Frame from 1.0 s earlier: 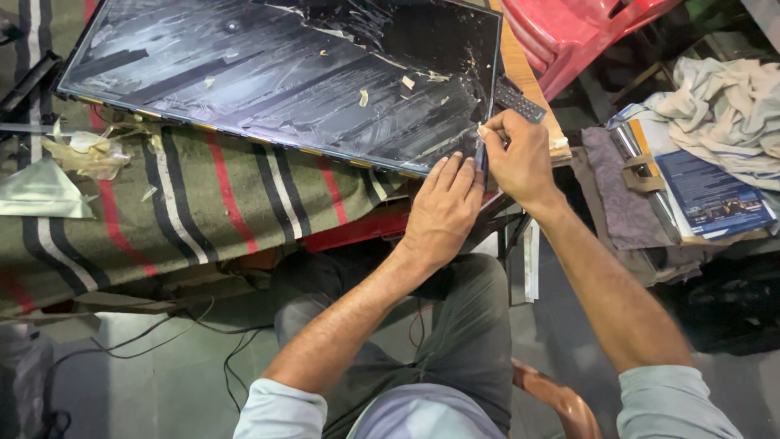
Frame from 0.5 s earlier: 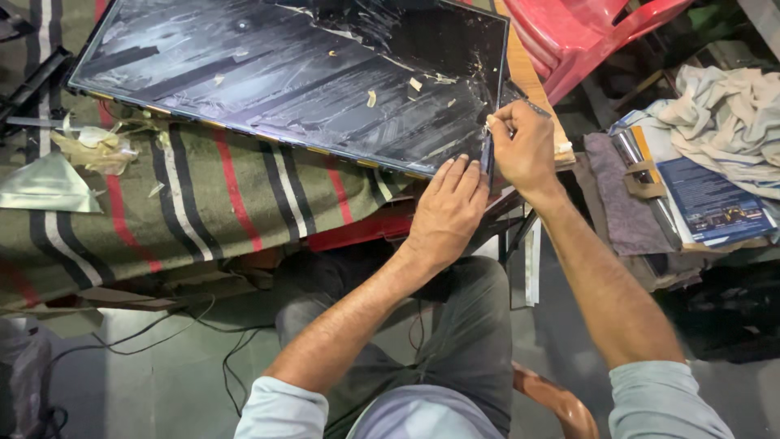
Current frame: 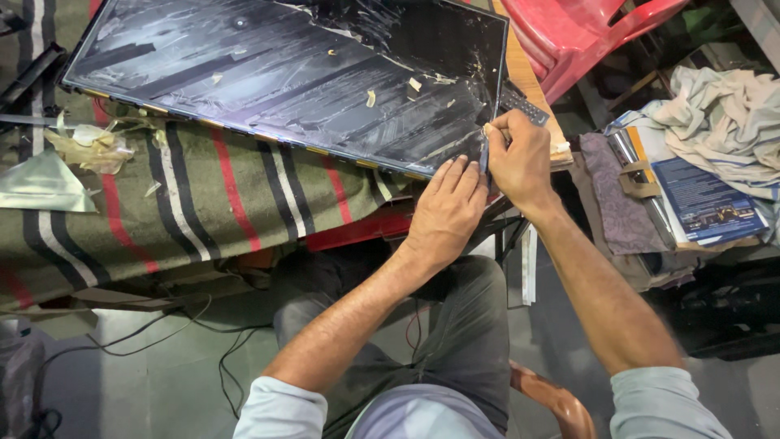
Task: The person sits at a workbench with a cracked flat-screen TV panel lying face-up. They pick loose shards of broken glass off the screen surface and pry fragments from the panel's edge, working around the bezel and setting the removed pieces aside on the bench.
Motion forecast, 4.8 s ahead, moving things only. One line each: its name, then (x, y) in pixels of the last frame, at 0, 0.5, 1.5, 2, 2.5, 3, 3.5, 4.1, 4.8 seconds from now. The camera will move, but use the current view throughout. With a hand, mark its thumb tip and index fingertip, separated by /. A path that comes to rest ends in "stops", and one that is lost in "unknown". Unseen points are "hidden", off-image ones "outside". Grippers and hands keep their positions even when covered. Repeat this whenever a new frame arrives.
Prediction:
small metal razor blade: (486, 128) (495, 125) (495, 124) (488, 127) (492, 125) (484, 129) (501, 135) (496, 135) (491, 134)
left hand: (476, 200)/(481, 171) (476, 201)/(480, 172) (478, 201)/(481, 175) (479, 202)/(481, 177) (479, 200)/(481, 175) (476, 201)/(479, 176) (469, 183)/(475, 173) (477, 132)/(469, 120) (461, 119)/(451, 120)
right hand: (489, 125)/(494, 129) (495, 122)/(500, 125) (497, 117)/(502, 121) (489, 123)/(494, 127) (494, 117)/(500, 121) (486, 124)/(490, 131) (507, 130)/(509, 135) (509, 133)/(507, 136) (499, 126)/(497, 132)

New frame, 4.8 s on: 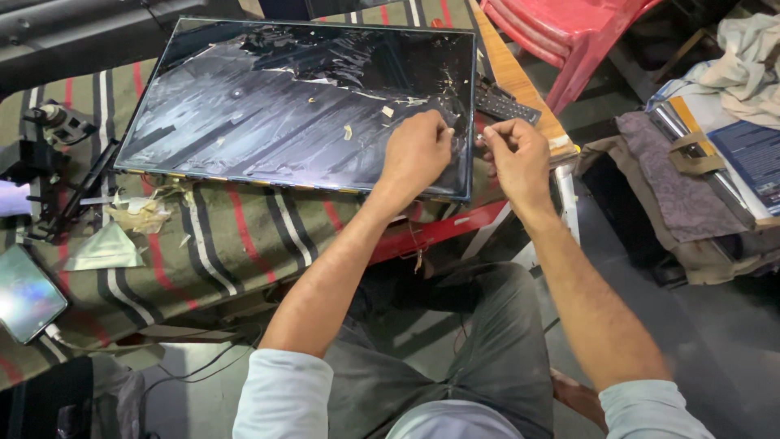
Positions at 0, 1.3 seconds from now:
small metal razor blade: (481, 140) (445, 106)
left hand: (448, 132)/(440, 135) (358, 128)/(353, 128)
right hand: (488, 132)/(488, 137) (442, 99)/(447, 98)

